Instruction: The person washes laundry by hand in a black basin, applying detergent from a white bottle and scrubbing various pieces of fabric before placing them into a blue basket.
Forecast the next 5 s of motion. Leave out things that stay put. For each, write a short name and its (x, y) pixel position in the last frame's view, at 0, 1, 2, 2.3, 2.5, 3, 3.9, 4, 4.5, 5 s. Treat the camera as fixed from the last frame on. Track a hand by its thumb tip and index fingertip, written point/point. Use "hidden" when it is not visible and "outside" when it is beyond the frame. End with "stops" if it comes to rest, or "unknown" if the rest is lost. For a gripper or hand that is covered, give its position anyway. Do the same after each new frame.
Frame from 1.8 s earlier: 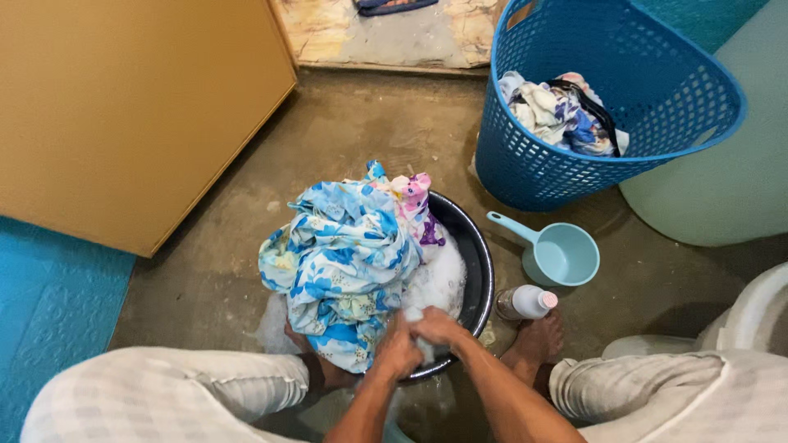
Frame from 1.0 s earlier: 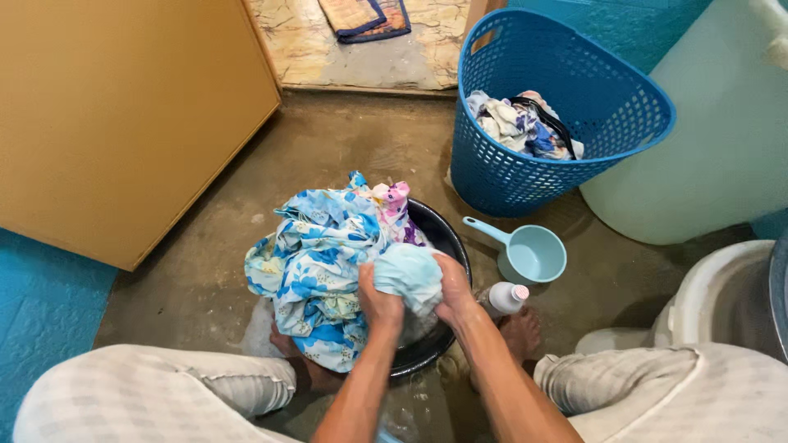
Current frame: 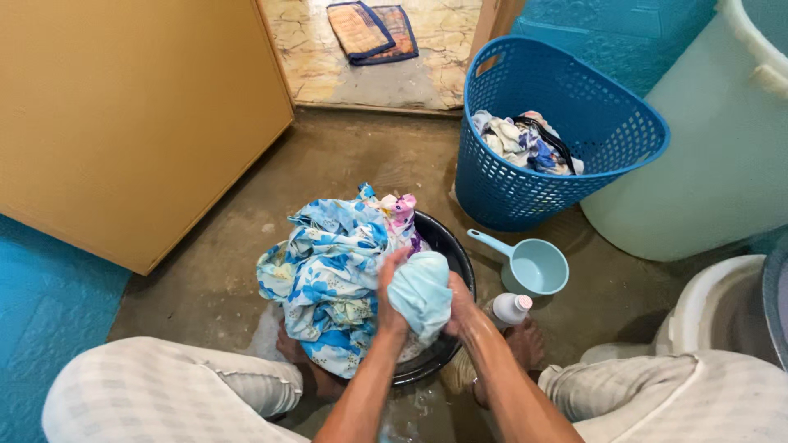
light blue cloth: (421, 293) (411, 290) (476, 222) (534, 167) (559, 143) (568, 166) stops
left hand: (414, 267)/(409, 249) (401, 271)/(408, 270) (465, 229)/(466, 201) (511, 169)/(508, 163) (529, 171)/(519, 151) (496, 189)/(498, 179) (365, 287)/(375, 259) (365, 286)/(375, 258) (381, 308)/(388, 276) (383, 318)/(388, 281)
right hand: (425, 268)/(412, 270) (431, 270)/(419, 281) (499, 196)/(486, 204) (565, 153)/(561, 155) (592, 141)/(599, 142) (534, 174)/(529, 172) (417, 288)/(426, 275) (414, 297)/(424, 284) (386, 291)/(375, 297) (410, 308)/(413, 308)

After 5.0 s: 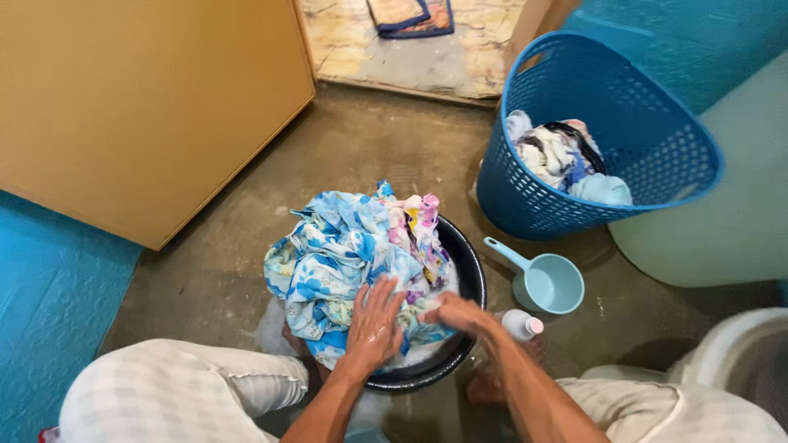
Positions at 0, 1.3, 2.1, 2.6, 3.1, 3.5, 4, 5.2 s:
pink and purple floral cloth: (419, 240) (425, 256) (442, 315) (445, 296) (435, 276) (439, 287) (476, 292) (432, 295)
left hand: (393, 328)/(401, 292) (384, 346)/(381, 338) (445, 321)/(437, 285) (458, 328)/(450, 285) (416, 289)/(422, 282) (452, 302)/(451, 270) (436, 329)/(426, 273) (402, 324)/(402, 296)
right hand: (420, 319)/(423, 316) (427, 295)/(442, 280) (433, 296)/(425, 296) (450, 283)/(429, 281) (441, 292)/(452, 276) (450, 288)/(442, 281) (519, 253)/(497, 234) (436, 318)/(441, 286)

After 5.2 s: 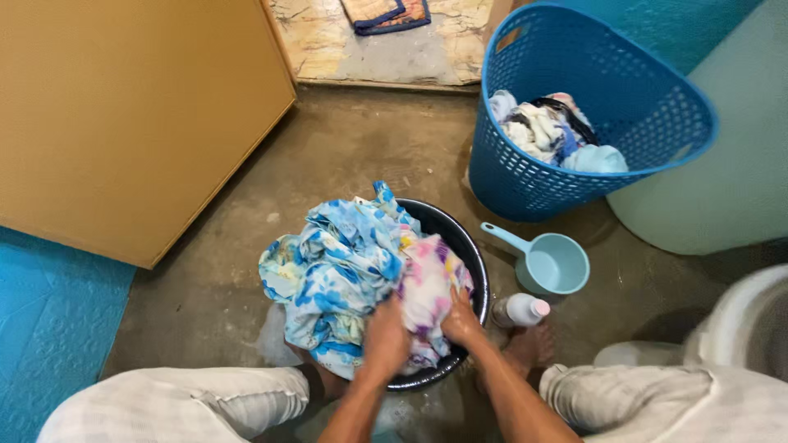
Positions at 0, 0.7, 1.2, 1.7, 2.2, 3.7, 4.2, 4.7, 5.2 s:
pink and purple floral cloth: (428, 289) (427, 264) (435, 268) (547, 423) (540, 298) (421, 265) (476, 311) (469, 294) (468, 317)
left hand: (400, 323)/(397, 293) (409, 340)/(404, 309) (445, 317)/(444, 312) (476, 262)/(485, 227) (420, 284)/(414, 270) (419, 326)/(407, 332) (448, 312)/(443, 270) (432, 326)/(432, 279) (438, 338)/(432, 291)
right hand: (435, 313)/(437, 279) (418, 331)/(427, 313) (420, 286)/(442, 245) (480, 279)/(468, 242) (575, 216)/(571, 193) (416, 287)/(420, 282) (572, 288)/(585, 277) (503, 310)/(525, 289) (507, 302)/(535, 288)

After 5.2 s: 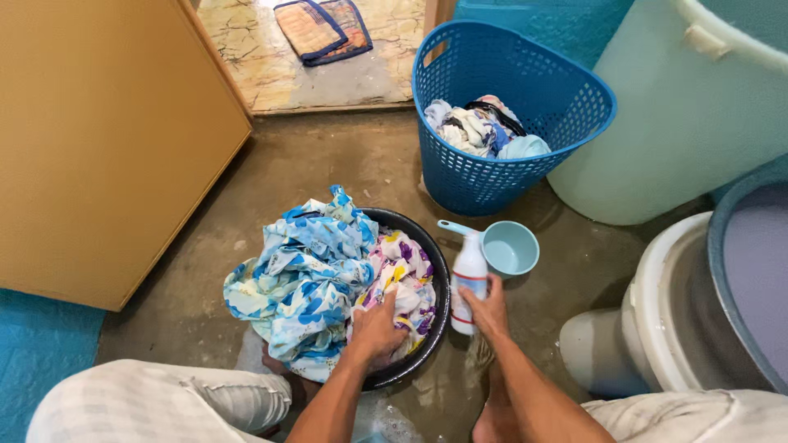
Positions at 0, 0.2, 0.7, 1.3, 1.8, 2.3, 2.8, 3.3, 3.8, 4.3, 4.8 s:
pink and purple floral cloth: (400, 285) (391, 322) (391, 322) (391, 322) (396, 303) (395, 302) (371, 312) (371, 301) (389, 302) (389, 306) (391, 317)
white detergent bottle: (469, 283) (445, 268) (413, 272) (464, 235) (469, 223) (466, 223) (470, 221) (464, 224) (471, 216) stops
left hand: (402, 331)/(391, 290) (422, 290)/(404, 265) (404, 257)/(398, 250) (439, 278)/(423, 259) (400, 321)/(394, 315) (399, 329)/(388, 306) (322, 274)/(324, 276) (389, 300)/(380, 267) (364, 266)/(379, 259) (360, 280)/(352, 249) (387, 300)/(363, 304)
right hand: (461, 290)/(485, 275) (441, 281)/(454, 257) (474, 253)/(456, 251) (466, 238)/(476, 225) (453, 230)/(473, 216) (448, 226)/(479, 213) (451, 224)/(483, 206) (445, 226)/(482, 206) (457, 221)/(486, 203) (454, 218)/(487, 202) (450, 217)/(491, 200)

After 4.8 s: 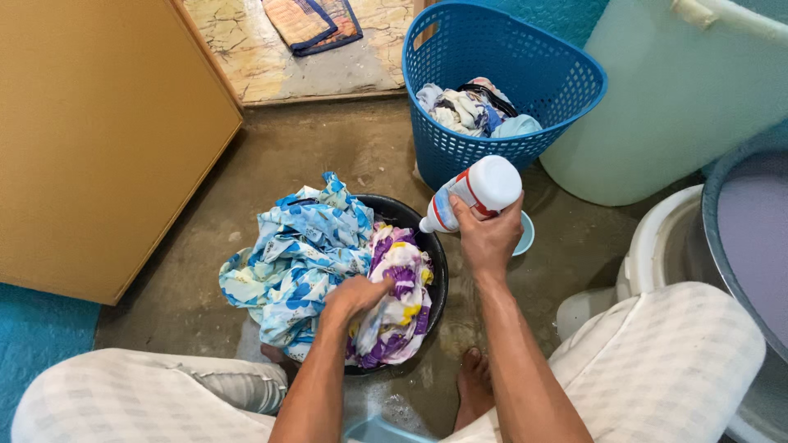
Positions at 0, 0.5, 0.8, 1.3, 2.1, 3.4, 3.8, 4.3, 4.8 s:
pink and purple floral cloth: (394, 295) (392, 293) (373, 276) (391, 277) (369, 281) (390, 284) (368, 267) (367, 265) (385, 275)
left hand: (389, 284)/(365, 289) (373, 267)/(379, 272) (324, 254)/(340, 247) (385, 269)/(375, 251) (319, 251)/(332, 238) (373, 282)/(364, 281) (313, 266)/(332, 248) (317, 263)/(334, 251) (348, 241)/(323, 224)

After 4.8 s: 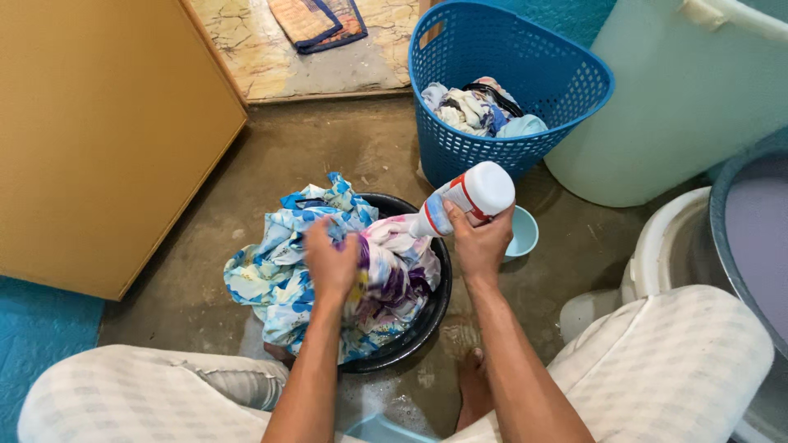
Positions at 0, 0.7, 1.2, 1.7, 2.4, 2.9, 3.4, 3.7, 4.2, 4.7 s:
pink and purple floral cloth: (388, 273) (375, 280) (366, 276) (367, 277) (366, 268) (377, 261) (374, 282) (373, 278) (369, 285) (383, 281)
white detergent bottle: (465, 201) (457, 203) (455, 201) (433, 209) (472, 195) (477, 192) (478, 193) (475, 196) (470, 201) (478, 195)
left hand: (351, 239)/(327, 222) (335, 245)/(343, 236) (328, 256)/(313, 252) (326, 247)/(326, 248) (386, 292)/(379, 279) (323, 223)/(338, 211) (344, 267)/(331, 259) (390, 277)/(388, 239) (342, 241)/(353, 233) (314, 260)/(319, 248)
right hand: (448, 202)/(486, 185) (440, 206)/(468, 185) (438, 202)/(469, 179) (418, 217)/(441, 183) (451, 201)/(491, 185) (458, 195)/(496, 174) (457, 197)/(493, 174) (451, 202)/(488, 187) (452, 204)/(488, 190) (460, 193)/(498, 171)

